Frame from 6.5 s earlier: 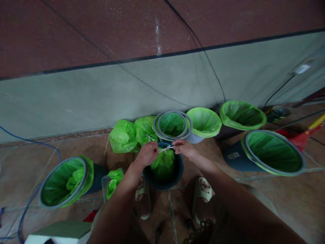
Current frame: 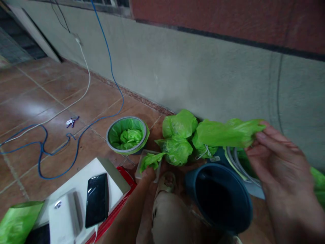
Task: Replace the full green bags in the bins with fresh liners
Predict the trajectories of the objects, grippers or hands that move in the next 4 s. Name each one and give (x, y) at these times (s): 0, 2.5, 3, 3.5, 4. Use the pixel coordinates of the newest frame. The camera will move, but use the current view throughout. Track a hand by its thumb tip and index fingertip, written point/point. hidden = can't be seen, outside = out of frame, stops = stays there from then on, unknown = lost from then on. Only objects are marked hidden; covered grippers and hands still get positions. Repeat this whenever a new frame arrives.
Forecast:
fresh green bin liner: (229, 134) outside outside outside hidden
left hand: (157, 174)/(156, 171) outside outside outside unknown
right hand: (255, 135)/(260, 123) outside unknown

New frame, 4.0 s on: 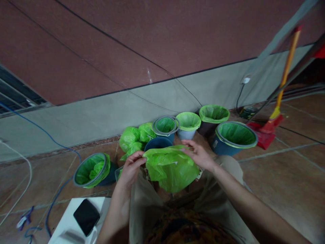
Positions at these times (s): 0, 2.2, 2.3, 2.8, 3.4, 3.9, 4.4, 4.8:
fresh green bin liner: (172, 167) (168, 143) (164, 145) (160, 145) (160, 147) (159, 151) (155, 153) (159, 142)
left hand: (147, 159)/(146, 157) (127, 146)/(126, 147) (125, 147)/(124, 146) (126, 151)/(126, 146) (126, 155)/(126, 152) (125, 157)/(123, 154) (117, 157)/(117, 153) (129, 153)/(142, 154)
right hand: (184, 149)/(182, 141) (197, 165)/(197, 165) (198, 166)/(198, 164) (201, 161)/(202, 163) (196, 161)/(196, 158) (200, 159)/(199, 157) (195, 168)/(188, 167) (156, 189)/(146, 189)

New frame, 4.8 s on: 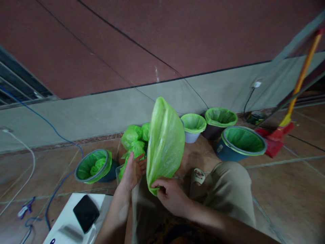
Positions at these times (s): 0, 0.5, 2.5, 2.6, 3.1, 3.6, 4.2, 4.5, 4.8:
fresh green bin liner: (165, 144) (175, 155) (149, 178) (151, 177) (153, 169) (141, 148) (154, 156) (161, 159) (164, 156)
left hand: (133, 153)/(146, 155) (158, 144)/(162, 144) (120, 192)/(121, 189) (120, 191)/(119, 188) (112, 179)/(109, 173) (98, 167)/(89, 157) (114, 162)/(110, 152) (119, 156)/(120, 150) (118, 152)/(118, 152)
right hand: (160, 192)/(150, 191) (152, 196)/(140, 196) (168, 147)/(167, 145) (172, 144)/(171, 141) (187, 136)/(185, 132) (192, 135)/(189, 129) (200, 139)/(196, 137) (204, 137)/(202, 138) (208, 133)/(208, 134)

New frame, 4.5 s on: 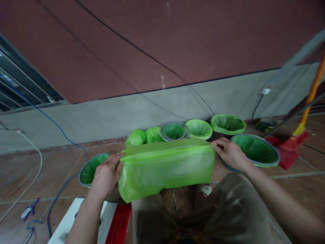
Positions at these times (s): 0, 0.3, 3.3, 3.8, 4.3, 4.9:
fresh green bin liner: (167, 167) (170, 165) (162, 158) (166, 155) (171, 159) (173, 157)
left hand: (124, 163)/(125, 157) (124, 159)/(123, 158) (161, 146)/(162, 148) (170, 160)/(167, 155) (154, 148)/(156, 148) (158, 145)/(154, 139)
right hand: (212, 146)/(209, 147) (217, 142)/(217, 143) (163, 161)/(164, 157) (169, 152)/(168, 157) (183, 161)/(184, 160) (172, 153)/(172, 154)

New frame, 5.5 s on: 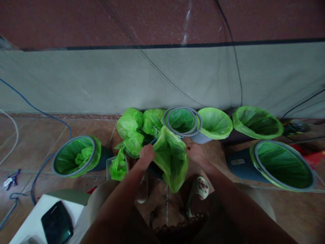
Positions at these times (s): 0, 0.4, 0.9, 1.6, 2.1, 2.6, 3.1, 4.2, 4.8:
fresh green bin liner: (171, 158) (169, 159) (169, 158) (173, 162) (175, 165) (174, 165) (172, 164) (168, 162) (169, 160)
left hand: (151, 152)/(152, 151) (146, 154)/(146, 148) (152, 142)/(152, 143) (163, 146)/(165, 147) (161, 146)/(163, 145) (162, 148)/(160, 148) (153, 149)/(155, 149) (158, 140)/(159, 142) (144, 141)/(144, 141)
right hand: (185, 150)/(184, 152) (187, 153)/(188, 152) (181, 144)/(180, 144) (179, 142)/(175, 132) (178, 140)/(177, 141) (182, 140)/(178, 138) (183, 140)/(178, 136) (182, 142)/(179, 140) (188, 142)/(184, 141)

